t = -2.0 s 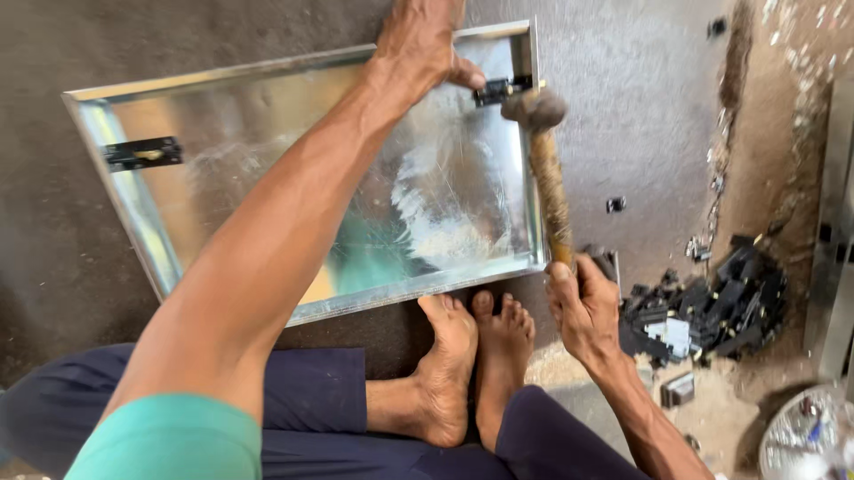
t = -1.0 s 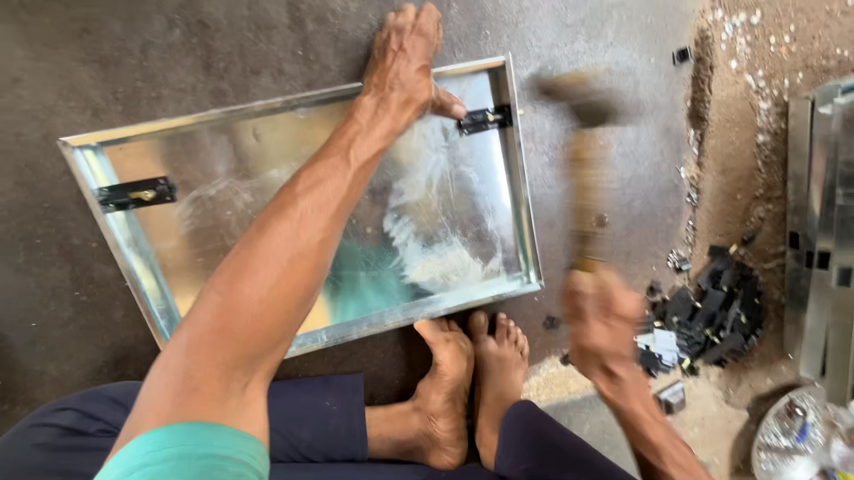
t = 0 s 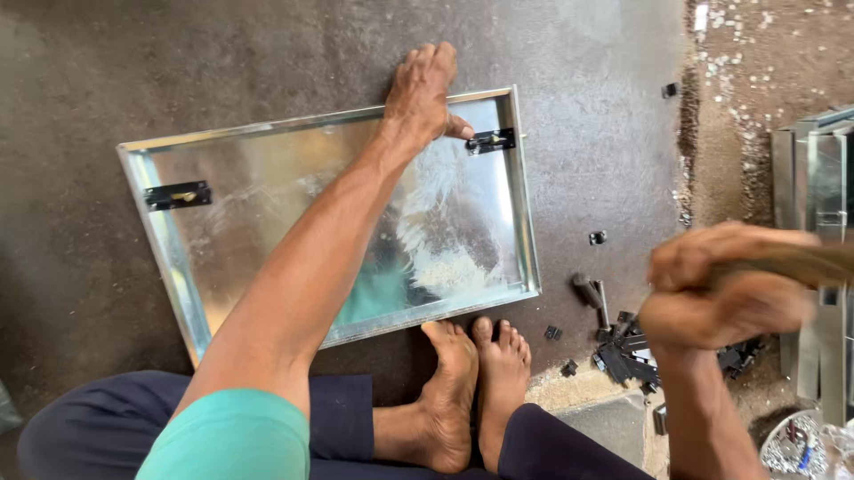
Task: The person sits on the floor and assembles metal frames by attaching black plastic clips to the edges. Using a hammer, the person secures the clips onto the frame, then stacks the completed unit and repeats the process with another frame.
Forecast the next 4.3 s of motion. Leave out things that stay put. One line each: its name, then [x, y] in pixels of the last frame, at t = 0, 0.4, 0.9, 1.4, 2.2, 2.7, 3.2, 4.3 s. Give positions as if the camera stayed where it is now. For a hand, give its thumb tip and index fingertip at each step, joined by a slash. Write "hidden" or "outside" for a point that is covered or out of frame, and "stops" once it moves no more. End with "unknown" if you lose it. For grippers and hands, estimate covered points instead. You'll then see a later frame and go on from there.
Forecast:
wooden-handled hammer: [801, 264] [583, 264] [567, 314] stops
sheet metal tray frame: [340, 227] [333, 243] [353, 198] [179, 357] outside hidden hidden hidden
sheet metal tray frame with white streak: hidden hidden hidden hidden hidden outside outside [333, 277]
left hand: [479, 137]/[453, 74] [480, 127]/[462, 105] [436, 300]/[440, 311] outside outside outside/[464, 467] outside/[478, 431] [396, 365]/[387, 348]
right hand: [666, 314]/[622, 302] [582, 322]/[577, 325] [516, 289]/[531, 253] [434, 364]/[428, 332] [451, 432]/[445, 415] [823, 389]/outside [749, 400]/[746, 386] [659, 408]/[674, 400]

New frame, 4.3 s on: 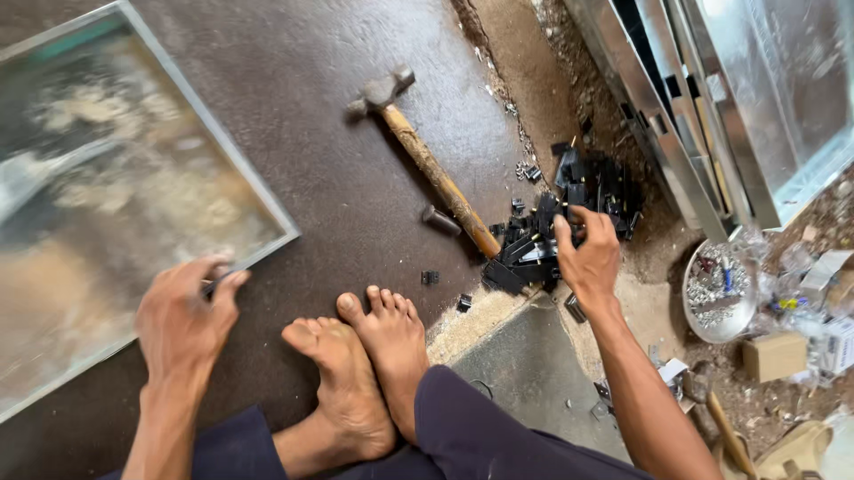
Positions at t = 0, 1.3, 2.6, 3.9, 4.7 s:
wooden-handled hammer: [430, 165] [430, 165] [430, 165] [409, 165] [325, 234]
sheet metal tray frame with white streak: [87, 200] [19, 265] stops
black latch clip with brass pin: [213, 277] [252, 237] [210, 223] [237, 218] [257, 222]
left hand: [243, 277]/[228, 266] [259, 240]/[247, 227] [213, 233]/[215, 220] [254, 233]/[230, 220] [251, 231]/[247, 228]
right hand: [562, 226]/[575, 214] [516, 187]/[525, 174] [256, 206]/[238, 197] [431, 207]/[446, 208] [357, 278]/[379, 291]

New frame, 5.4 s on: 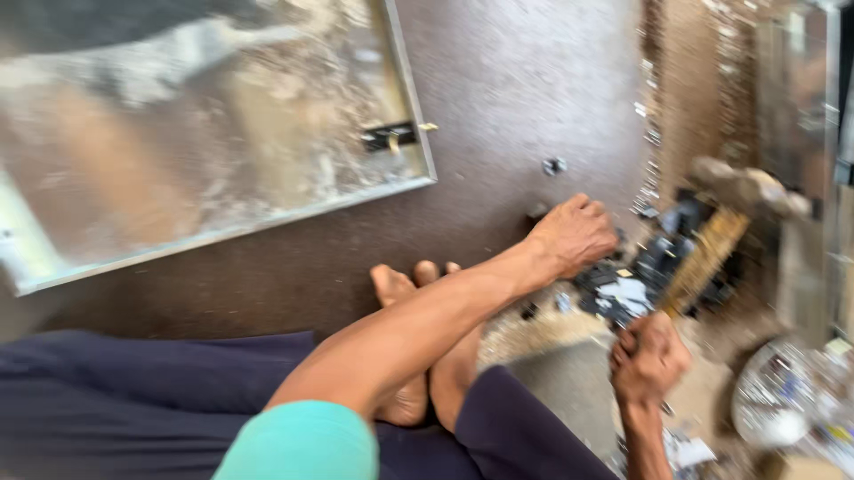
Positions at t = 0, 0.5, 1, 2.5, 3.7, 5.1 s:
wooden-handled hammer: [705, 256] [530, 215] [499, 200] [537, 260] [510, 250] [563, 295]
sheet metal tray frame with white streak: [207, 113] [207, 113] [207, 113] [207, 113] [207, 113] [137, 94]
thin steel punch: [469, 171] [394, 114] [403, 142] [556, 155] stops
short dark metal cylinder: [538, 215] [538, 215] [538, 215] [390, 123] [366, 100] [297, 142]
left hand: [603, 247]/[605, 250] [393, 117]/[403, 109] [396, 125]/[411, 112] [390, 123]/[402, 103] [382, 137]/[391, 122] [366, 134]/[319, 134]
right hand: [660, 317]/[632, 334] [551, 282]/[544, 308] [521, 258]/[523, 269] [549, 317]/[543, 309] [520, 299]/[527, 314] [411, 154]/[417, 105]

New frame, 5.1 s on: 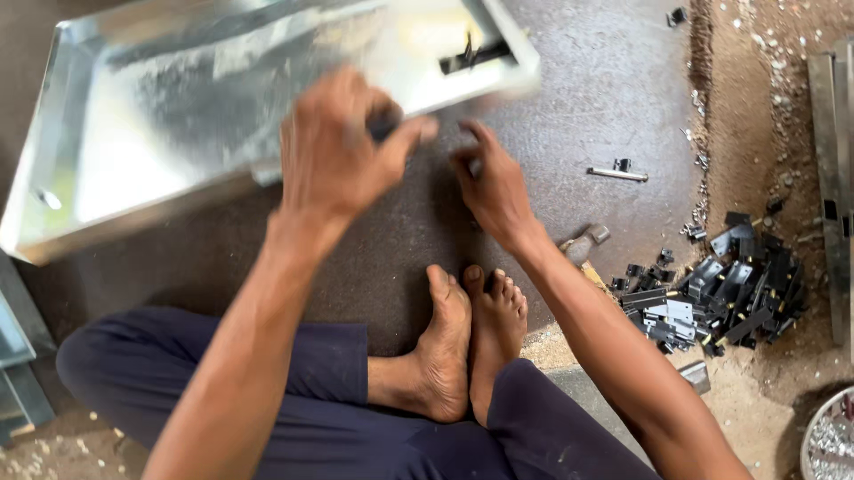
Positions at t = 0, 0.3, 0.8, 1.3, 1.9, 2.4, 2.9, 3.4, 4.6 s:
wooden-handled hammer: [595, 277] [595, 277] [597, 286] [472, 194] [487, 210] [513, 218] [475, 223] [490, 238] [635, 196]
sheet metal tray frame with white streak: [254, 93] [273, 95] [264, 100] [255, 100] [266, 114] [267, 107] [271, 105] [297, 130] [245, 115]
short dark metal cylinder: [383, 124] [437, 176] [508, 242] stops
left hand: [426, 135]/[388, 132] [414, 178]/[397, 170] [407, 195]/[395, 186] [406, 193]/[397, 182] [408, 197]/[403, 185] [427, 111]/[415, 106] [413, 104]/[408, 107] [433, 131]/[417, 104] [390, 281]/[381, 280]
right hand: [459, 162]/[468, 119] [469, 232]/[474, 197] [609, 328]/[621, 318] [500, 259]/[501, 272] [506, 269]/[505, 285] [514, 276]/[507, 284] [520, 260]/[509, 272] [525, 292]/[518, 296] [429, 228]/[417, 189]

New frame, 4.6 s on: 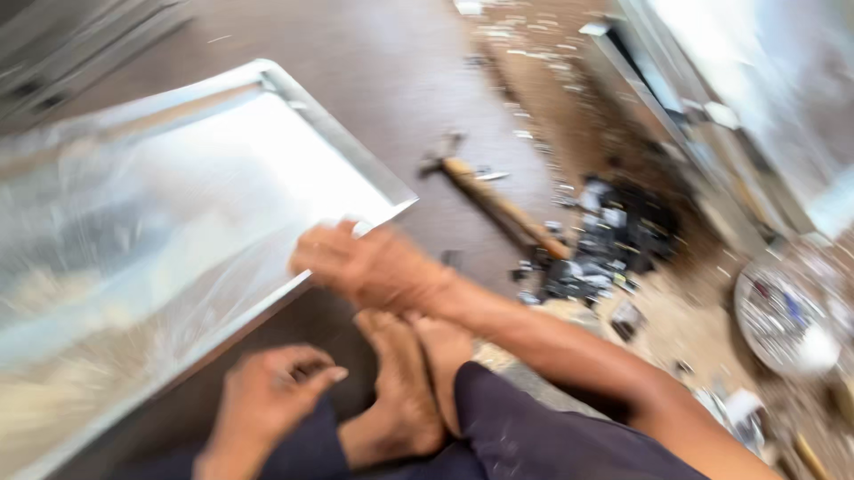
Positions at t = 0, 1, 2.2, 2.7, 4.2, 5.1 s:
wooden-handled hammer: [496, 203] [417, 187] [353, 128] [355, 147] [417, 178] [417, 178]
sheet metal tray frame with white streak: [153, 253] [110, 337] [157, 242] [176, 255] [168, 248] [182, 249]
black latch clip with brass pin: hidden [247, 254] [289, 198] [289, 198] [276, 161] [296, 153]
left hand: [325, 349]/[320, 350] [265, 255]/[254, 241] [270, 118]/[255, 128] [270, 126]/[257, 139] [273, 168]/[265, 147] [286, 155]/[275, 141]
right hand: [346, 290]/[320, 263] [431, 201]/[432, 198] [385, 152]/[376, 153] [382, 169]/[375, 177] [356, 131]/[348, 123] [308, 145]/[315, 137]

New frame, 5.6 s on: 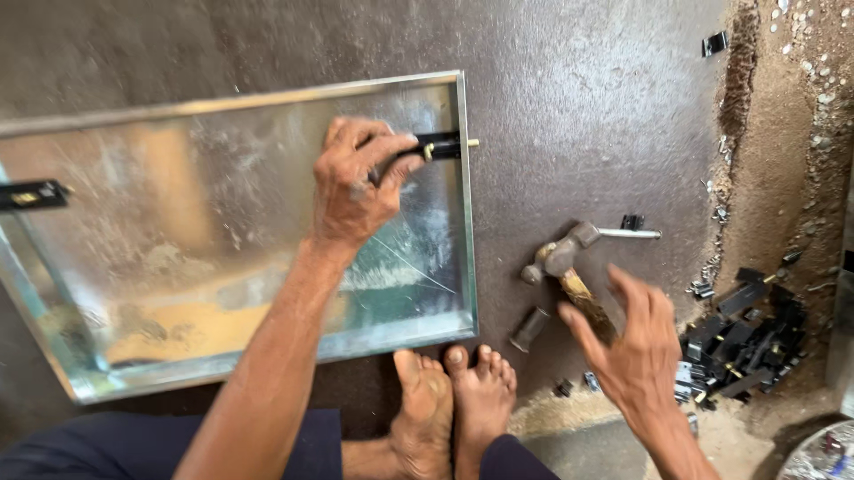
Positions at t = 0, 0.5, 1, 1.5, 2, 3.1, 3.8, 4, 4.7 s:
wooden-handled hammer: [584, 300] [561, 253] [528, 218] [502, 117] [498, 187] [691, 373] [576, 311] [847, 445] [597, 312]
sheet metal tray frame with white streak: [247, 237] [247, 237] [247, 237] [233, 243] [220, 256] stops
black latch clip with brass pin: [432, 147] [423, 157] [420, 159] [424, 163] [416, 178] [425, 204] stops
thin steel punch: [627, 233] [627, 233] [627, 233] [627, 233] [627, 233] [632, 253] [451, 93] [456, 113] [540, 266]
left hand: [416, 156]/[409, 135] [413, 160]/[405, 146] [412, 153]/[400, 154] [423, 165]/[412, 153] [419, 164]/[407, 158] [590, 247]/[614, 235] [437, 121]/[443, 105] [439, 123]/[450, 103] [543, 324]/[514, 267]
right hand: [569, 307]/[616, 268] [576, 305]/[568, 295] [533, 249]/[531, 258] [452, 191]/[483, 179] [506, 231]/[518, 259] [648, 395]/[626, 412] [583, 364]/[567, 370] [762, 391]/[689, 387] [593, 353]/[581, 380]

